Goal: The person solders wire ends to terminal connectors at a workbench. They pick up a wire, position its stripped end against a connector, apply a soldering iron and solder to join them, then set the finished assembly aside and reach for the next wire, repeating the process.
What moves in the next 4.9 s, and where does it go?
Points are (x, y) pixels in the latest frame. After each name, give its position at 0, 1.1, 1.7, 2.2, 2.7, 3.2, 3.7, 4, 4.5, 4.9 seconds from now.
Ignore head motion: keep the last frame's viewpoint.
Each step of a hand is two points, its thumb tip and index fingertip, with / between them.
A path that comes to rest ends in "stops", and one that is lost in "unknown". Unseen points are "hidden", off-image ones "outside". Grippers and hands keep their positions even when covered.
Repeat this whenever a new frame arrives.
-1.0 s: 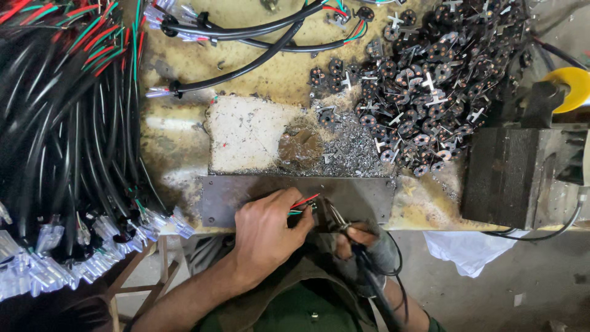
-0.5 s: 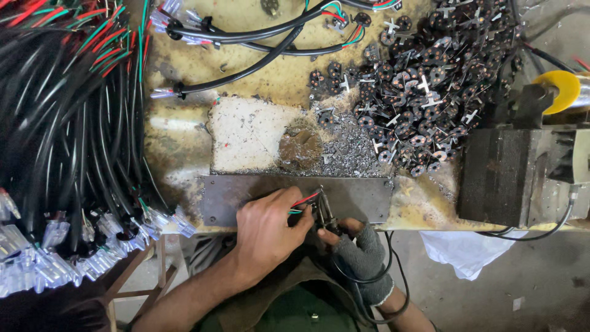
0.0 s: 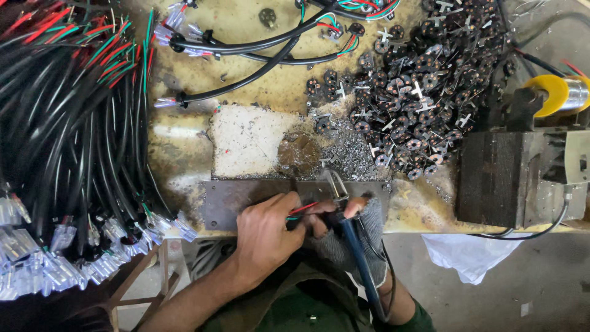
soldering iron with blue handle: (355, 242) (351, 234) (332, 237) (331, 241) (335, 245) (352, 266) (357, 264) (353, 276) (349, 272) (361, 261)
black cable with red and green wires: (294, 214) (288, 187) (293, 207) (276, 232) (283, 223) (289, 215) (292, 214) stops
left hand: (306, 219)/(295, 210) (284, 182)/(279, 183) (290, 212)/(289, 215) (294, 234)/(288, 231) (297, 215)/(289, 214) (301, 214)/(290, 215) (304, 216)/(290, 216) (303, 214)/(289, 214) stops
right hand: (308, 223)/(328, 214) (311, 209)/(342, 202) (322, 214)/(329, 212) (325, 212)/(322, 215) (309, 219)/(325, 208) (332, 240)/(336, 234) (331, 241)/(338, 235) (331, 241)/(330, 239) (332, 244)/(336, 240) (334, 239)/(340, 235)

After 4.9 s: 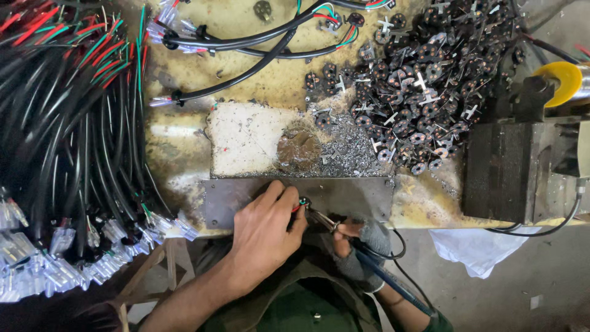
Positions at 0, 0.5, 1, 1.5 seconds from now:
soldering iron with blue handle: (365, 257) (365, 256) (360, 260) (388, 216)
right hand: (337, 235)/(343, 231) (345, 237)/(350, 231) (338, 237)/(344, 235) (365, 182)/(367, 182)

